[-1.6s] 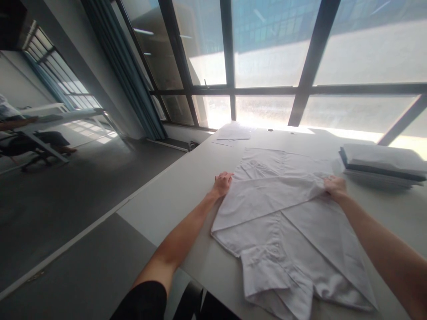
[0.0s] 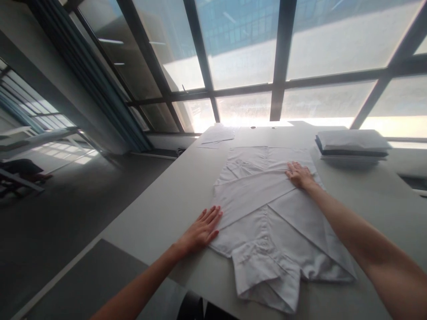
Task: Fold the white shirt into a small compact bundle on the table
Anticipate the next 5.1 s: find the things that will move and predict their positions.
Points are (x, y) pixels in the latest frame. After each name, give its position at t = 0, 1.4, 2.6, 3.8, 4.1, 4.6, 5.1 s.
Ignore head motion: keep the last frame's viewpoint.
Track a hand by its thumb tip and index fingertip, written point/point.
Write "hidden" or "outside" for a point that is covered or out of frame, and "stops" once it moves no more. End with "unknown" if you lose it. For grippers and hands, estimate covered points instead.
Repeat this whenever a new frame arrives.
white shirt: (268, 209) (266, 194) (269, 194) (268, 188) (268, 186) stops
left hand: (219, 232)/(223, 213) (235, 191)/(236, 181) (242, 243)/(254, 230) (262, 213)/(269, 204) (249, 208)/(253, 198) (260, 215)/(270, 205) (264, 226)/(268, 208)
right hand: (287, 171)/(288, 164) (296, 194)/(297, 184) (306, 259)/(291, 235) (274, 214)/(262, 199) (281, 213)/(279, 199) (272, 214)/(267, 197) (271, 225)/(278, 208)

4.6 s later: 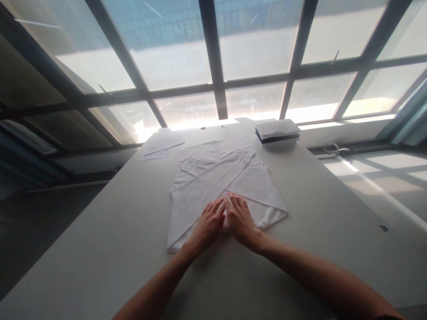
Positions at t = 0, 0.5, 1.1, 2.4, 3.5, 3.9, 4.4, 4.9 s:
white shirt: (221, 188) (220, 186) (221, 186) (223, 189) (230, 204) (229, 203) (226, 201) (223, 201)
left hand: (220, 217)/(228, 203) (227, 226)/(228, 207) (211, 246)/(209, 222) (185, 200)/(188, 190) (188, 203)/(188, 197) (181, 175)/(183, 171) (167, 188)/(166, 182) (162, 236)/(154, 225)
right hand: (231, 211)/(224, 197) (233, 222)/(237, 203) (250, 227)/(250, 207) (247, 216)/(244, 202) (274, 212)/(268, 201) (240, 243)/(233, 223) (250, 233)/(240, 215) (272, 208)/(261, 195)

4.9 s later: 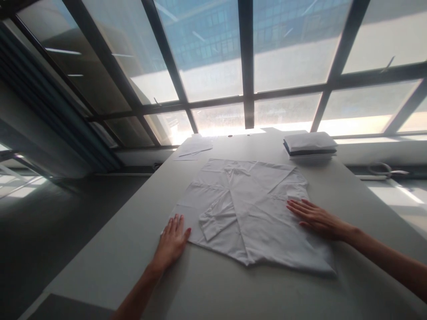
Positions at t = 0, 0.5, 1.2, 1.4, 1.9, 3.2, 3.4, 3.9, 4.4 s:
left hand: (188, 229)/(182, 218) (204, 203)/(206, 195) (196, 211)/(198, 201) (196, 210)/(198, 201) (196, 210)/(197, 200) (196, 210)/(197, 201) (196, 210)/(198, 200) (179, 240)/(184, 224) (159, 257)/(172, 244)
right hand: (298, 225)/(286, 208) (284, 202)/(288, 191) (292, 208)/(287, 198) (299, 207)/(296, 210) (305, 179)/(297, 177) (288, 195)/(288, 183) (299, 216)/(298, 201) (326, 260)/(318, 235) (331, 254)/(313, 247)

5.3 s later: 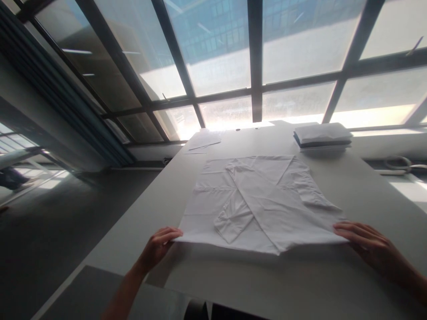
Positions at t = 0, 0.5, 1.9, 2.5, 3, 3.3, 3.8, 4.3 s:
white shirt: (254, 198) (258, 187) (259, 187) (251, 187) (252, 188) (252, 188) (252, 190) (250, 191)
left hand: (177, 238)/(182, 237) (185, 194)/(185, 197) (260, 206)/(260, 193) (195, 202)/(191, 195) (198, 191)/(194, 192) (194, 193)/(192, 194) (195, 199)/(193, 206) (194, 203)/(189, 212)
right hand: (348, 241)/(335, 235) (330, 188)/(331, 191) (260, 201)/(256, 191) (307, 196)/(305, 185) (314, 185)/(314, 184) (314, 183)/(315, 183) (312, 185)/(312, 186) (312, 185)/(313, 187)

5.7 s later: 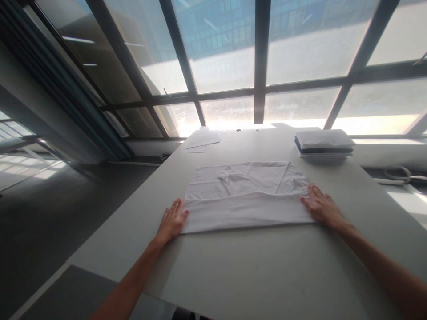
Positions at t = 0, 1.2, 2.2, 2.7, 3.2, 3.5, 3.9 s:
left hand: (185, 211)/(181, 201) (200, 171)/(198, 170) (186, 191)/(189, 191) (192, 199)/(203, 193) (249, 191)/(249, 180) (239, 190)/(237, 180) (205, 194)/(203, 185)
right hand: (304, 198)/(305, 186) (282, 166)/(276, 163) (298, 175)/(293, 178) (298, 182)/(290, 182) (250, 187)/(251, 178) (276, 179)/(280, 171) (288, 176)/(293, 170)

